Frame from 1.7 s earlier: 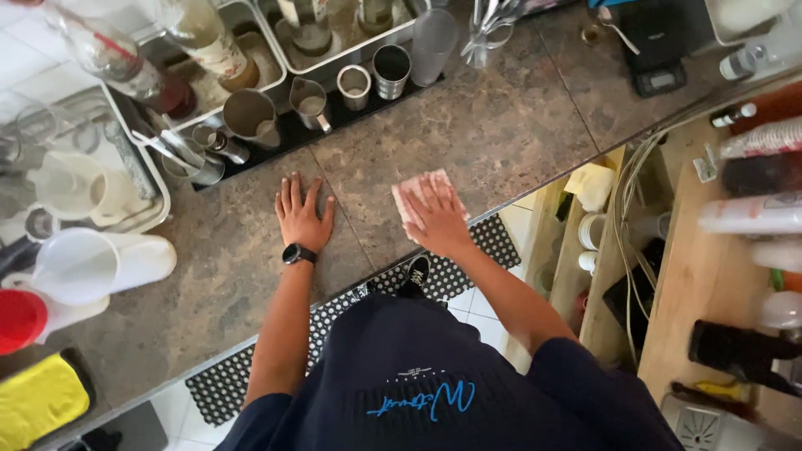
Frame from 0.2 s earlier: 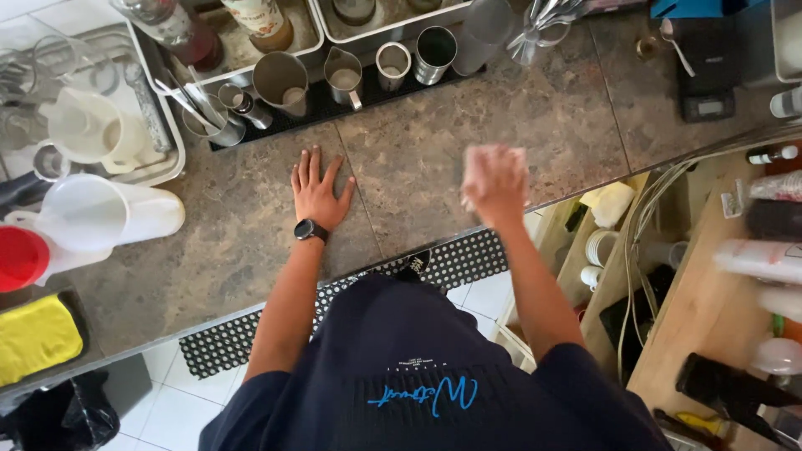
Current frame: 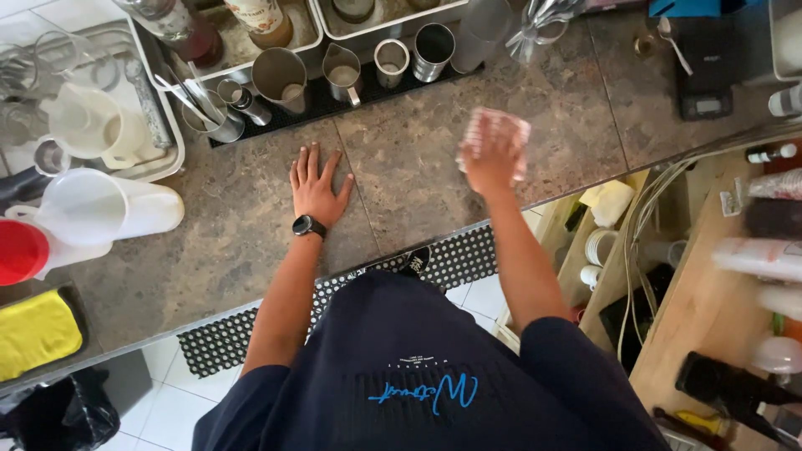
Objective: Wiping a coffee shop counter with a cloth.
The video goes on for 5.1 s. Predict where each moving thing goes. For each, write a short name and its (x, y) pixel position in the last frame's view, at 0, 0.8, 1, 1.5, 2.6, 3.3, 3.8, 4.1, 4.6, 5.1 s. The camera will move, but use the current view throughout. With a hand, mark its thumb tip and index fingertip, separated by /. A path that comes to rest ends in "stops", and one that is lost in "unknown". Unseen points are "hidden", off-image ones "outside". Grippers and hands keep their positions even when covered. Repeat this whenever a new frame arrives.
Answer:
red and white checkered cloth: (495, 144) (395, 178) (402, 181) (349, 180) (447, 111) (354, 160) (273, 196) (370, 207) (320, 195) (275, 220)
left hand: (353, 177)/(340, 151) (362, 178)/(345, 152) (394, 190)/(385, 156) (376, 184)/(351, 151) (475, 114)/(456, 81) (382, 153)/(363, 140) (304, 187)/(267, 165) (401, 219)/(389, 188) (352, 194)/(324, 167) (312, 208)/(277, 189)
right hand: (464, 146)/(485, 114) (390, 177)/(406, 141) (465, 159)/(483, 138) (516, 162)/(541, 141) (513, 163)/(539, 136) (513, 168)/(540, 142) (514, 163)/(540, 137) (513, 163)/(539, 135) (515, 159)/(537, 136) (509, 166)/(537, 139)

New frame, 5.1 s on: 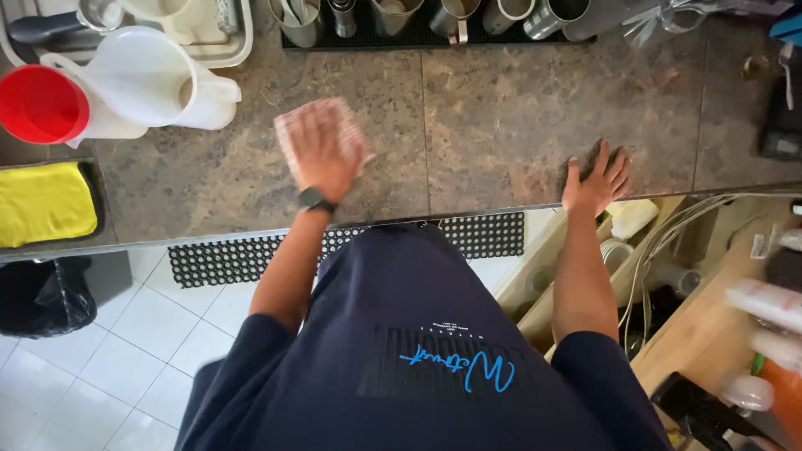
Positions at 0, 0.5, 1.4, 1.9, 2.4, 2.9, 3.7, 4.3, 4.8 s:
red and white checkered cloth: (321, 139) (349, 115) (501, 161) (493, 128) (590, 165) (662, 159) (684, 110) (659, 161) (684, 188)
left hand: (361, 139)/(334, 105) (383, 122)/(362, 82) (517, 194)/(536, 151) (514, 159)/(522, 106) (552, 151)/(544, 122) (524, 156)/(516, 115) stops
right hand: (567, 161)/(604, 142) (570, 164)/(604, 148) (572, 181)/(604, 162) (574, 183)/(606, 166) (577, 182)/(612, 165) (633, 150)/(668, 125) (659, 99)/(682, 79) (623, 157)/(651, 126) (656, 179)/(685, 157)

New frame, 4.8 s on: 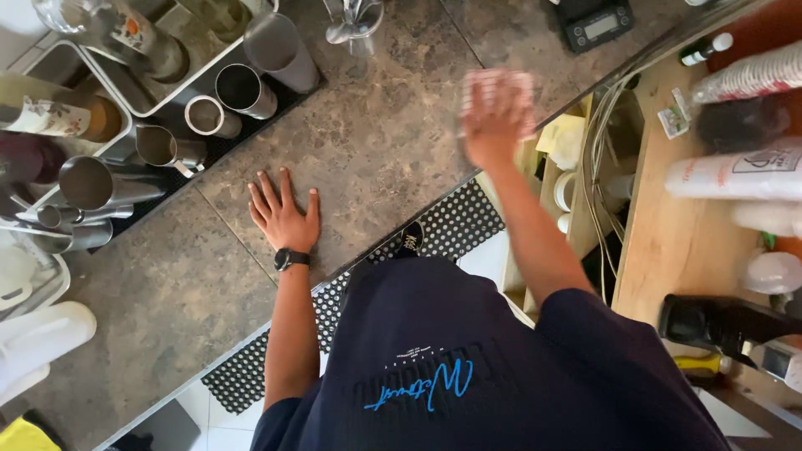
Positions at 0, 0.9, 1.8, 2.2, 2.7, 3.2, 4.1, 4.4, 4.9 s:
red and white checkered cloth: (497, 106) (501, 115) (444, 136) (485, 81) (500, 62) (484, 93) (462, 107) (363, 197) (383, 179)
right hand: (468, 116)/(475, 80) (474, 125)/(470, 100) (420, 162)/(413, 129) (448, 96)/(459, 56) (466, 78)/(477, 41) (456, 107)/(457, 72) (427, 114)/(440, 76) (351, 227)/(331, 204) (357, 191)/(354, 161)

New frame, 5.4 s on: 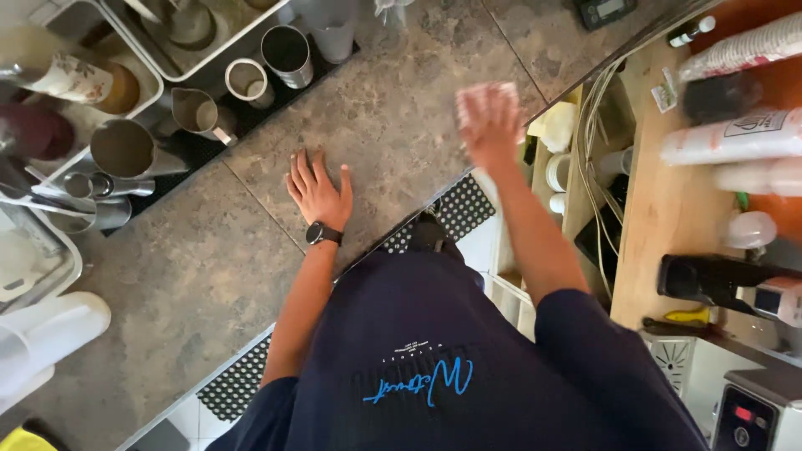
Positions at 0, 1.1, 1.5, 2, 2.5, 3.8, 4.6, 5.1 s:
red and white checkered cloth: (489, 116) (478, 117) (503, 85) (509, 87) (503, 107) (522, 91) (440, 116) (479, 104)
left hand: (345, 166)/(320, 152) (355, 162)/(334, 147) (356, 160)/(336, 145) (358, 162)/(336, 148) (358, 163)/(335, 146) (357, 167)/(334, 152) (356, 166)/(328, 151) (346, 165)/(323, 151)
right hand: (461, 125)/(473, 94) (451, 146)/(448, 115) (471, 92)/(482, 58) (478, 97)/(486, 63) (475, 128)/(474, 94) (493, 95)/(506, 66) (415, 136)/(413, 97) (447, 101)/(463, 72)

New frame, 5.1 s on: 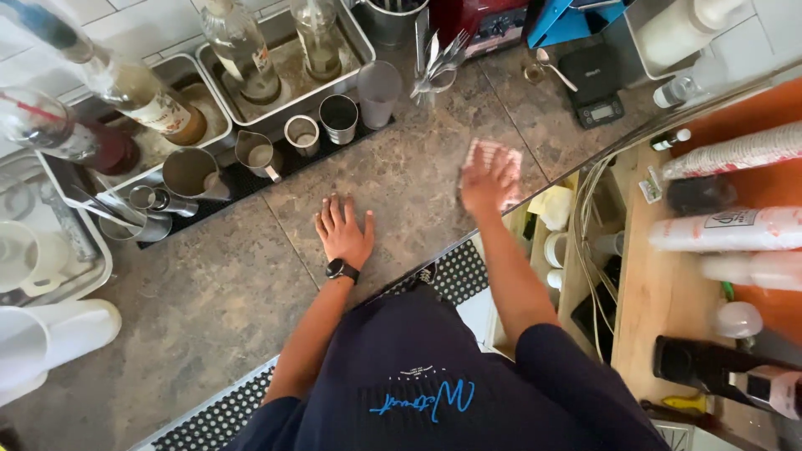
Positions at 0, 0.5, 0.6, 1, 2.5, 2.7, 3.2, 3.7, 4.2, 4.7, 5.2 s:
red and white checkered cloth: (491, 173) (488, 184) (504, 164) (403, 198) (548, 153) (533, 149) (533, 155) (488, 169) (492, 146) (504, 142) (499, 169)
right hand: (464, 167)/(479, 145) (471, 191)/(467, 167) (480, 169)/(488, 144) (383, 229)/(371, 205) (525, 156)/(531, 134) (510, 148)/(516, 127) (511, 151)/(513, 131) (460, 173)/(470, 154) (470, 141)/(486, 121) (475, 148)/(492, 116) (476, 184)/(481, 152)

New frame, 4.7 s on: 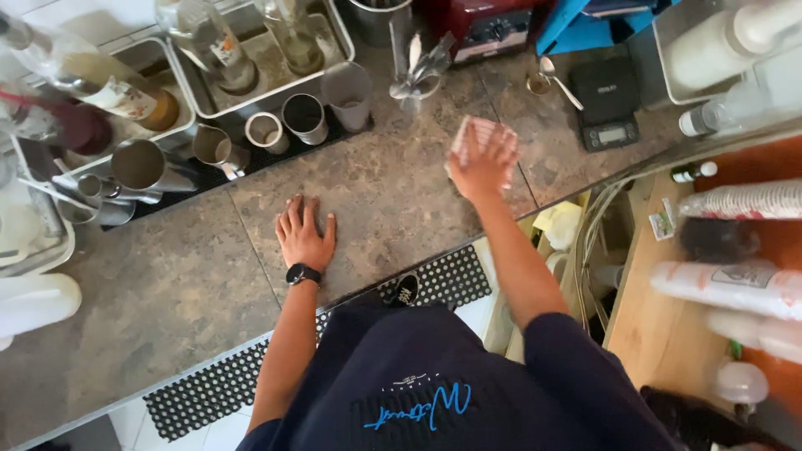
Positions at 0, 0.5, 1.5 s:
red and white checkered cloth: (482, 152) (471, 182) (448, 220)
right hand: (450, 156)/(471, 121) (445, 195)/(452, 161) (429, 244)/(424, 212)

